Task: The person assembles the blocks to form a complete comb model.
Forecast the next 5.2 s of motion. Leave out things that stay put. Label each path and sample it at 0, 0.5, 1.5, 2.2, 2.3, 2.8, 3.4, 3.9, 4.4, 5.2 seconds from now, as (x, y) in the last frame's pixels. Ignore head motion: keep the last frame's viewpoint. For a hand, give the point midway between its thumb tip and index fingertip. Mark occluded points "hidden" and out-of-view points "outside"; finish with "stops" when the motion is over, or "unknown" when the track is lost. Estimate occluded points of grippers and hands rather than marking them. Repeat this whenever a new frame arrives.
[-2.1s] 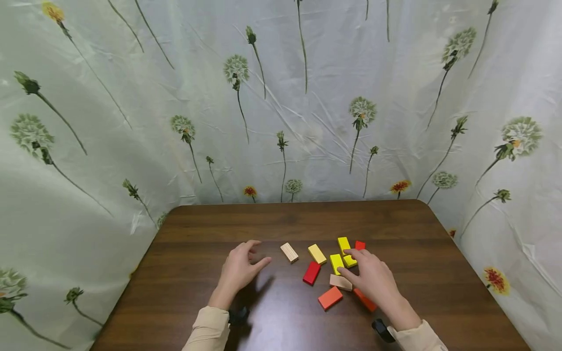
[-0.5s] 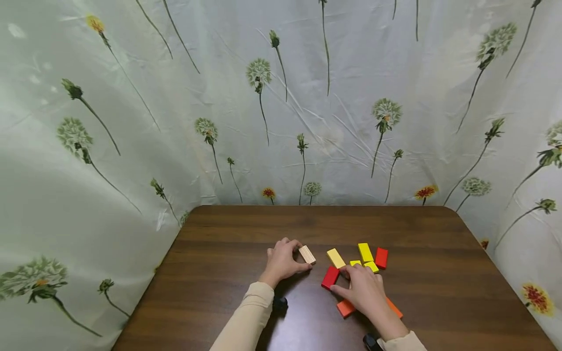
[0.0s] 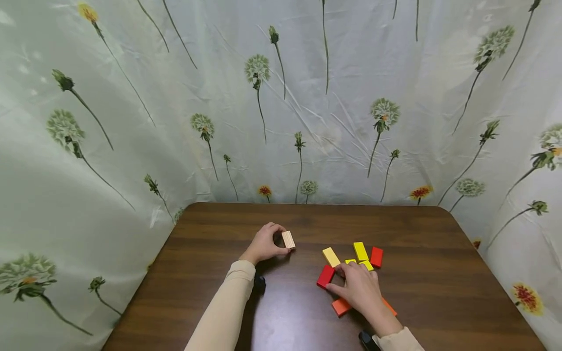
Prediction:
dark red block: (326, 276) (326, 276) (322, 277) (318, 277) (318, 277) (315, 276) (304, 272) (294, 269) (289, 266) (289, 261)
right hand: (329, 282) (327, 283) (324, 284) (320, 283) (320, 283) (317, 281) (305, 276) (296, 272) (290, 269) (287, 264)

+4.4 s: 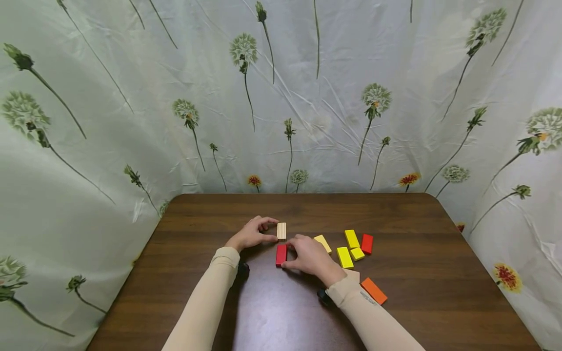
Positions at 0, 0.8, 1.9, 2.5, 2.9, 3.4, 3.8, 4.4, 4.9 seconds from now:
right hand: (282, 259) (279, 254) (280, 252) (280, 252) (280, 253) (287, 251) (305, 244) (322, 244) (323, 246)

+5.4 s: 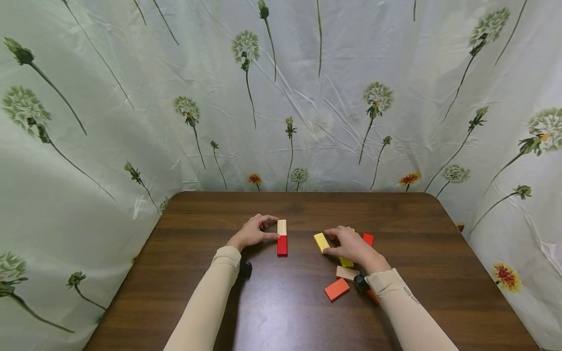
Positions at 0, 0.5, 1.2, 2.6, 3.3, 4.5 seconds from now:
pale yellow block: (322, 243) (322, 243) (321, 242) (298, 256) (288, 264) (283, 265)
right hand: (322, 245) (321, 245) (319, 246) (296, 259) (286, 268) (282, 268)

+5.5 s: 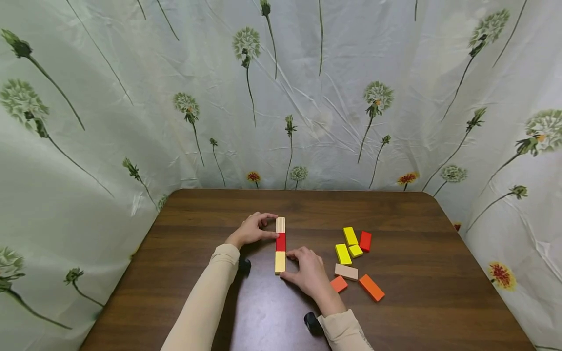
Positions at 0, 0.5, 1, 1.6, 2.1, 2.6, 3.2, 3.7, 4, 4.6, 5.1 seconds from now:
right hand: (280, 267) (278, 268) (278, 267) (277, 267) (283, 267) (303, 268) (328, 277) (337, 285) (337, 288) (334, 289) (331, 291)

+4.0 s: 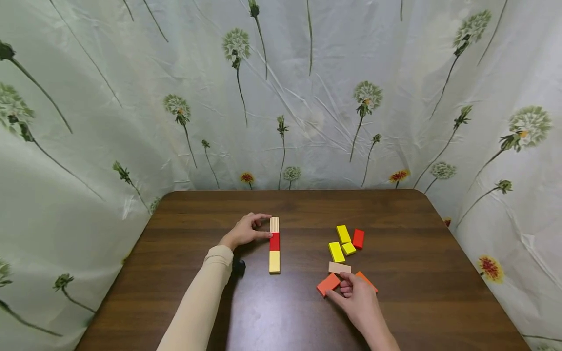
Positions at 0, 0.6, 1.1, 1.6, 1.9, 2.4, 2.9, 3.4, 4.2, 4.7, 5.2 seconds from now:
coral orange block: (328, 285) (327, 285) (324, 285) (324, 285) (324, 285) (323, 285) (321, 284) (320, 284) (307, 283) (296, 284) (284, 285)
right hand: (331, 286) (328, 287) (325, 289) (327, 293) (326, 292) (325, 292) (322, 292) (323, 292) (309, 289) (298, 289) (286, 290)

